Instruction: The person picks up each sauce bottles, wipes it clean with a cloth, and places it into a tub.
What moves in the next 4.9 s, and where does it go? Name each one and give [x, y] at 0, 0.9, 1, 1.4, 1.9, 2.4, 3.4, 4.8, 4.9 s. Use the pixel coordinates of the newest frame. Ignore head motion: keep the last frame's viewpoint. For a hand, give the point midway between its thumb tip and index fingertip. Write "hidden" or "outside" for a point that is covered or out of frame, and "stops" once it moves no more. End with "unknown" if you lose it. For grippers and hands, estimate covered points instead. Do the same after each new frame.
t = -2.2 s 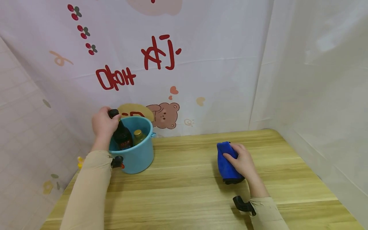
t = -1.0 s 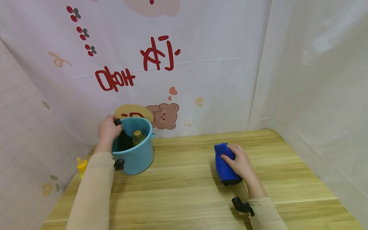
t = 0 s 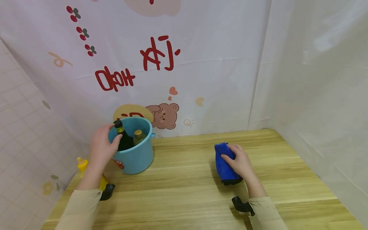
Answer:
yellow squeeze bottle: [101, 182] [101, 182] [101, 182] [94, 180] [95, 179] [121, 179] [184, 165] [194, 164] [193, 164]
blue cloth: [227, 164] [228, 164] [227, 164] [228, 165] [228, 164] [229, 164] [227, 165] [215, 158] [211, 157]
left hand: [116, 130] [77, 154] [77, 157] [80, 166] [85, 165] [115, 164] [184, 149] [195, 148] [194, 148]
right hand: [225, 151] [225, 152] [225, 152] [226, 152] [226, 151] [227, 151] [224, 152] [214, 145] [211, 145]

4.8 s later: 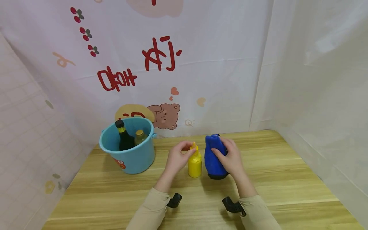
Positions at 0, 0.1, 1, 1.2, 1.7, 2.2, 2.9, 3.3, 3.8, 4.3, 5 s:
blue cloth: [216, 157] [212, 157] [210, 166] [210, 167] [212, 175] [211, 157] [207, 161] [209, 166] [211, 172] [213, 175] [223, 163]
right hand: [215, 145] [212, 144] [207, 154] [207, 155] [207, 162] [208, 143] [204, 150] [205, 154] [207, 158] [209, 161] [221, 151]

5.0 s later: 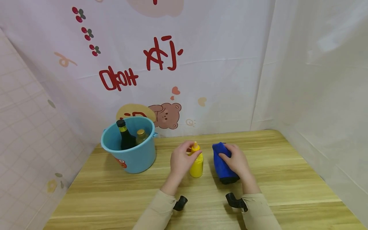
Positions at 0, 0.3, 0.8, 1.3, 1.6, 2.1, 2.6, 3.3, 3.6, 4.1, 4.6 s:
blue cloth: [224, 163] [225, 163] [220, 160] [211, 157] [206, 159] [210, 166] [212, 175] [211, 160] [206, 162] [208, 165] [211, 168]
right hand: [223, 150] [223, 150] [218, 148] [210, 143] [204, 146] [206, 153] [207, 161] [209, 147] [204, 149] [205, 153] [207, 155]

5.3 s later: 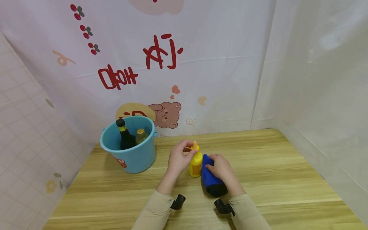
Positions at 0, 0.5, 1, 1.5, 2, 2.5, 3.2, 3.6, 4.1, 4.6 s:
blue cloth: [212, 176] [221, 163] [224, 159] [224, 159] [223, 157] [214, 156] [209, 161] [211, 165] [213, 172] [218, 164]
right hand: [208, 162] [219, 150] [224, 146] [224, 146] [223, 144] [213, 144] [206, 150] [208, 153] [209, 159] [215, 150]

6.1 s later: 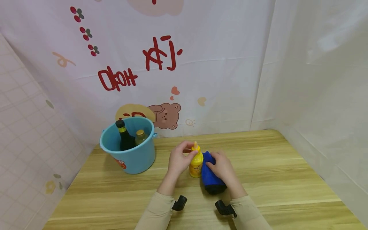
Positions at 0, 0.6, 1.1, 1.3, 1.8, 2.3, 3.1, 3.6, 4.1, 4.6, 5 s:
blue cloth: [212, 173] [215, 173] [219, 163] [220, 163] [220, 161] [217, 157] [214, 166] [216, 175] [219, 168] [213, 162] [213, 164]
right hand: [209, 159] [212, 159] [218, 150] [219, 150] [220, 147] [216, 144] [211, 154] [211, 161] [216, 155] [211, 149] [210, 152]

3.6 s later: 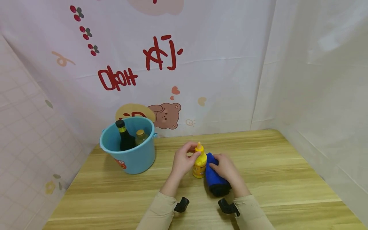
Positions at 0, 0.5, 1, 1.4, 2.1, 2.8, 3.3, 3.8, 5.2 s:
yellow squeeze bottle: [200, 164] [200, 163] [198, 164] [198, 163] [199, 163] [200, 164] [199, 163] [200, 163] [192, 155]
blue cloth: [217, 175] [220, 168] [214, 162] [213, 164] [215, 168] [216, 176] [219, 169] [228, 161] [232, 160]
left hand: [201, 150] [201, 149] [201, 150] [201, 150] [201, 150] [201, 150] [201, 150] [203, 151] [193, 143]
right hand: [212, 161] [217, 155] [212, 149] [210, 152] [212, 156] [212, 162] [217, 156] [227, 148] [233, 147]

